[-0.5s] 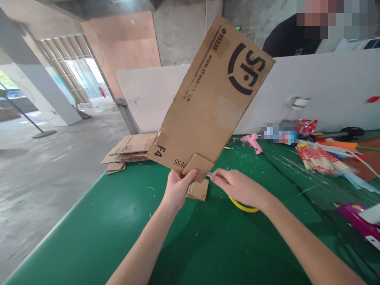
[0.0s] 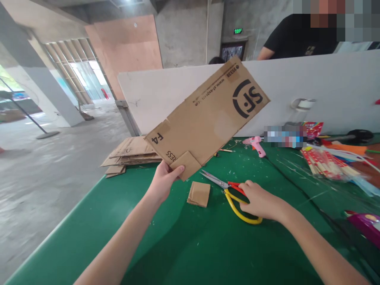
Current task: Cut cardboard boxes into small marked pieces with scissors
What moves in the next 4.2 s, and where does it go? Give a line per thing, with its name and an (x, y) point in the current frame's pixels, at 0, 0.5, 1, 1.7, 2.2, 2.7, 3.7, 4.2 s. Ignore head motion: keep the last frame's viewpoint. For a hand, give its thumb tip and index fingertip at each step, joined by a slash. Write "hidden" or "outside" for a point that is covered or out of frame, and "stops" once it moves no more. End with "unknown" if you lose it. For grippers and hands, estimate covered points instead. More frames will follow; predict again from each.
large SF Express cardboard sheet: (208, 117) (189, 116) (184, 113) (195, 115) (192, 112) (203, 106) (206, 112) (213, 106)
small cardboard square: (186, 165) (180, 169) (179, 168) (184, 171) (183, 171) (187, 172) (188, 173) (191, 174)
scissors with red and yellow handles: (227, 187) (229, 177) (226, 183) (224, 184) (225, 183) (224, 184) stops
left hand: (186, 167)/(181, 157) (180, 170)/(174, 162) (178, 169)/(174, 163) (184, 172)/(179, 165) (181, 172)/(178, 165) (185, 174)/(181, 166) (186, 175)/(182, 167) (189, 176)/(184, 167)
right hand: (242, 202)/(241, 196) (236, 191)/(242, 186) (229, 197)/(237, 197) (228, 197)/(236, 197) (229, 198)/(234, 196) (226, 196)/(234, 198) (226, 197)/(237, 199) (228, 202)/(235, 201)

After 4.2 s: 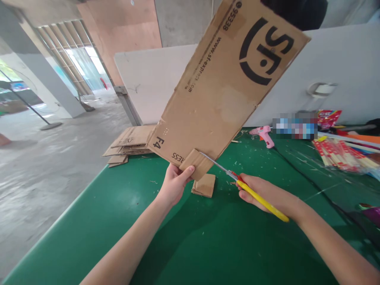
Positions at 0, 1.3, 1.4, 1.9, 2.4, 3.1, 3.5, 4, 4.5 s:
large SF Express cardboard sheet: (223, 87) (222, 93) (222, 95) (225, 93) (236, 87) (237, 80) (237, 85) (234, 89) (230, 96)
small cardboard square: (196, 164) (194, 165) (195, 166) (195, 166) (200, 168) (199, 168) (193, 162) (182, 157) (182, 157)
left hand: (194, 166)/(189, 157) (193, 166)/(189, 158) (193, 167)/(190, 158) (193, 167)/(190, 159) (198, 170)/(195, 161) (197, 170)/(194, 161) (189, 163)/(188, 158) (178, 157)/(177, 154) (179, 158)/(177, 154)
right hand: (235, 193)/(242, 192) (232, 189)/(242, 192) (232, 189)/(243, 192) (233, 190)/(242, 191) (232, 190)/(241, 192) (232, 188)/(241, 190) (230, 187)/(238, 191) (228, 189)/(239, 194) (229, 193)/(240, 194)

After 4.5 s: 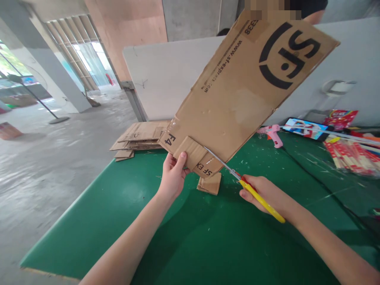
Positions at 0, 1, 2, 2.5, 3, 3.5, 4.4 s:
large SF Express cardboard sheet: (243, 90) (237, 101) (248, 86) (259, 81) (268, 77) (253, 90) (239, 98)
small cardboard square: (189, 153) (192, 154) (193, 155) (194, 156) (194, 156) (196, 157) (197, 142)
scissors with red and yellow handles: (237, 176) (241, 175) (242, 176) (239, 177) (241, 175) (240, 177) (234, 160)
left hand: (187, 153)/(184, 150) (191, 155)/(188, 150) (190, 156)/(187, 151) (191, 158)/(188, 151) (192, 157)/(189, 151) (193, 158)/(191, 152) (194, 143)/(192, 140)
right hand: (236, 191)/(247, 192) (242, 191)/(248, 192) (241, 188)/(251, 191) (238, 191)/(245, 191) (239, 193)/(250, 189) (240, 187)/(250, 190) (232, 169)/(242, 176)

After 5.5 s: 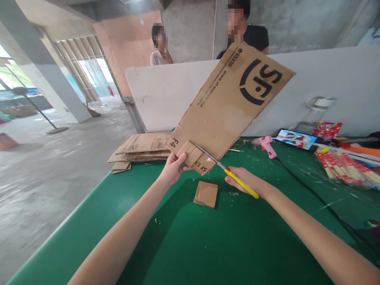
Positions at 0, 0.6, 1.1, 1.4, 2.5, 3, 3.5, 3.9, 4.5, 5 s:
large SF Express cardboard sheet: (229, 108) (227, 107) (224, 106) (225, 100) (215, 111) (208, 113) (206, 120) (172, 118) (173, 148) (164, 229)
small cardboard square: (190, 154) (191, 150) (188, 147) (183, 146) (212, 166) (198, 169) (195, 173) (195, 168) (215, 173) (223, 186)
scissors with red and yellow handles: (223, 168) (224, 165) (222, 165) (226, 166) hidden (248, 146) (247, 147) (236, 159) (238, 150) (229, 156)
left hand: (187, 154)/(185, 151) (188, 151)/(185, 148) (186, 147)/(181, 143) (179, 144)/(174, 140) (211, 169)/(204, 165) (200, 173)/(196, 163) (197, 179)/(196, 173) (201, 172)/(196, 167) (205, 202)/(204, 208) (192, 159)/(193, 155)
right hand: (222, 179)/(232, 180) (225, 174)/(232, 178) (224, 173)/(230, 180) (228, 172)/(235, 180) unknown

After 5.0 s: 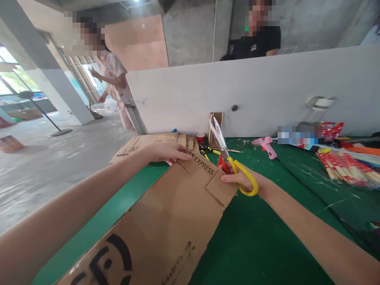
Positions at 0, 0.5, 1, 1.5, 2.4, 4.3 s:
large SF Express cardboard sheet: (163, 230) (175, 231) (169, 230) (167, 228) (158, 228) (184, 207)
small cardboard square: (222, 187) (229, 187) (228, 193) (226, 193) (215, 187) (215, 187)
scissors with red and yellow handles: (227, 158) (227, 161) (224, 167) (223, 167) (237, 163) (237, 161)
left hand: (191, 160)/(192, 156) (184, 191)/(192, 187) (184, 191)/(191, 190) (183, 190)/(190, 188) (173, 188)/(181, 183) (173, 193)/(174, 188)
right hand: (221, 178)/(218, 173) (225, 179)/(226, 176) (226, 186)/(229, 183) (224, 186)/(229, 184) (241, 172)/(247, 170) unknown

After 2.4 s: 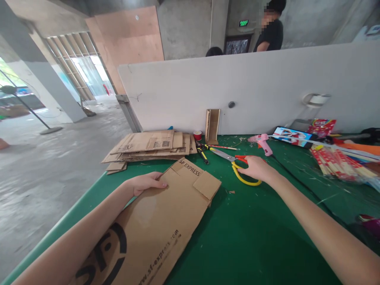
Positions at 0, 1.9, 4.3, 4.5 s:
large SF Express cardboard sheet: (153, 228) (180, 206) stops
left hand: (169, 187)/(177, 181) (168, 192)/(170, 187) stops

